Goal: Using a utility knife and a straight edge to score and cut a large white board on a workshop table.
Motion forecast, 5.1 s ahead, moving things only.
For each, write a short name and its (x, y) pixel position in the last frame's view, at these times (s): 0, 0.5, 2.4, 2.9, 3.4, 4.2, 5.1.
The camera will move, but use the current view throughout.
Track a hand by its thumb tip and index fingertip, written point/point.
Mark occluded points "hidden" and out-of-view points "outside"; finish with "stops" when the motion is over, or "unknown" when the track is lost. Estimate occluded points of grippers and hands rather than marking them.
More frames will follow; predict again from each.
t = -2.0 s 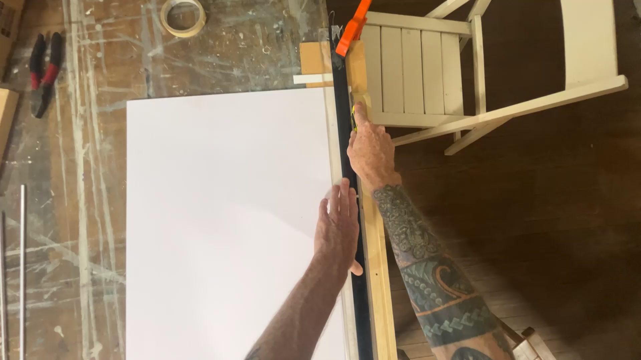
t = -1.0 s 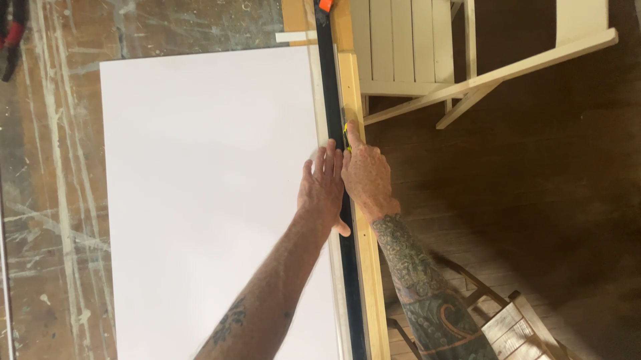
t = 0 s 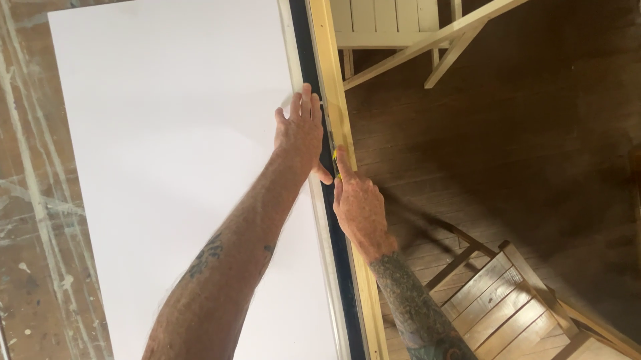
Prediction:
yellow and black utility knife: (337, 164) (343, 211) outside outside outside outside (312, 3)
right hand: (338, 183)/(338, 149) (344, 230)/(347, 196) outside outside outside (312, 16)/outside (312, 21)/outside

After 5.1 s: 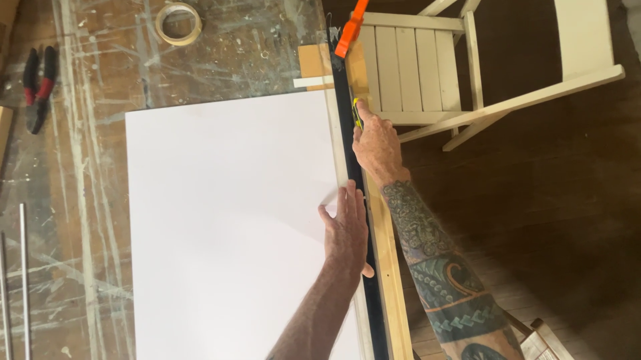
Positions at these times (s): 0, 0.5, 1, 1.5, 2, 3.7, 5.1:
yellow and black utility knife: (357, 112) (360, 135) (365, 180) (375, 248) (382, 310) outside outside
left hand: (369, 280)/(358, 198) (369, 280)/(357, 197) (369, 278)/(355, 195) (369, 276)/(352, 194) (365, 277)/(352, 190) (356, 272)/(327, 212) outside
right hand: (356, 128)/(357, 101) (360, 153)/(361, 125) (366, 199)/(364, 170) (376, 271)/(375, 236) (383, 336)/(386, 301) outside outside

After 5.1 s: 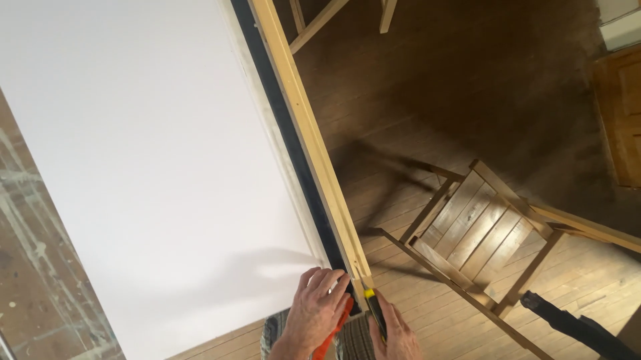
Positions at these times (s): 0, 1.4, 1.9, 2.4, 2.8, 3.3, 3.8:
yellow and black utility knife: (374, 303) (374, 314) (363, 306) (367, 314) (371, 319) (366, 309) (393, 309)
left hand: (346, 295)/(346, 276) (349, 300)/(344, 279) (328, 287)/(344, 265) (335, 287)/(345, 264) (336, 287)/(348, 262) (332, 289)/(345, 263) (338, 296)/(339, 269)
right hand: (371, 317)/(374, 287) (372, 331)/(374, 301) (364, 326)/(369, 294) (369, 334)/(370, 301) (370, 339)/(373, 305) (367, 328)/(370, 297) (377, 324)/(382, 313)

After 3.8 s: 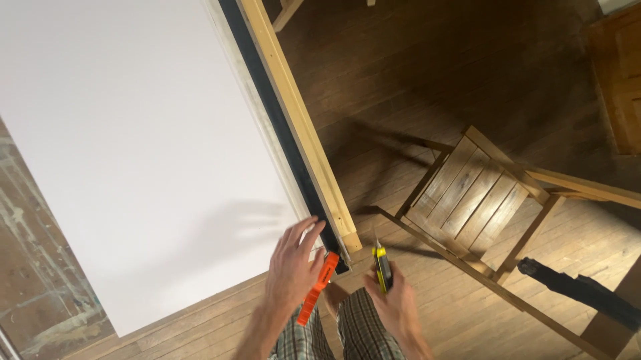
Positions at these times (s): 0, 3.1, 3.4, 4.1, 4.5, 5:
yellow and black utility knife: (382, 264) hidden (322, 163) outside outside outside
large white board: (140, 130) (140, 130) (140, 130) (119, 80) (117, 76) (118, 69)
left hand: (323, 250)/(323, 223) (13, 263)/outside (80, 226)/(43, 220) (35, 148)/(23, 152) (41, 146)/(28, 154) (25, 105)/(11, 103)

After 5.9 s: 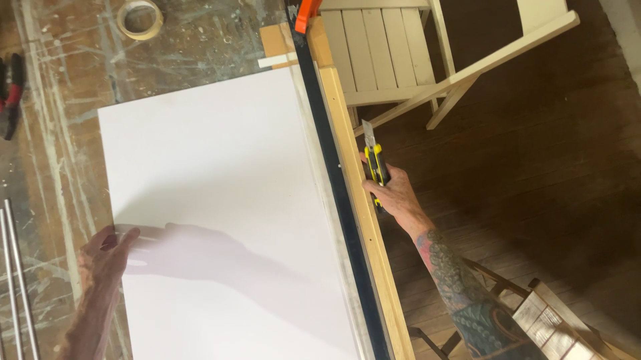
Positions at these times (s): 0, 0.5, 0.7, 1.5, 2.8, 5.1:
yellow and black utility knife: (375, 161) (376, 165) (407, 224) (415, 284) (396, 240) (552, 256)
large white board: (224, 230) (231, 226) (230, 236) (233, 263) (231, 250) hidden
left hand: (136, 232)/(129, 229) (135, 243)/(124, 239) (144, 321)/(130, 321) outside (148, 307)/(128, 309) unknown
right hand: (364, 183)/(356, 159) (372, 189)/(379, 191) (399, 248)/(389, 224) (409, 309)/(395, 284) (383, 260)/(377, 239) (466, 266)/(467, 264)

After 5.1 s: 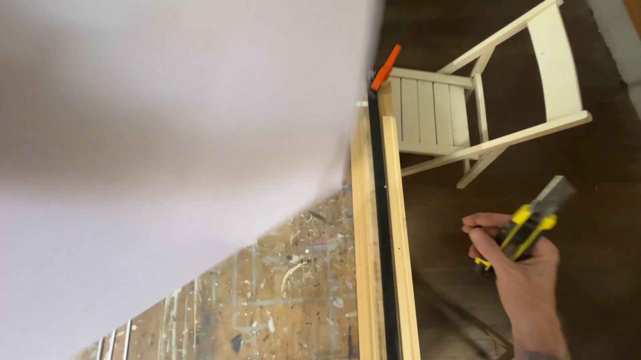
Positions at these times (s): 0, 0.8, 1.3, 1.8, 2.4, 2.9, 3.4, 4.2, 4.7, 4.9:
yellow and black utility knife: (525, 228) hidden hidden outside (433, 301) (429, 293) (435, 282) (428, 266) (424, 241) (419, 219)
large white board: hidden (253, 200) (269, 224) (265, 224) (270, 235) (280, 233) (276, 232) (278, 231) (285, 228) (283, 223)

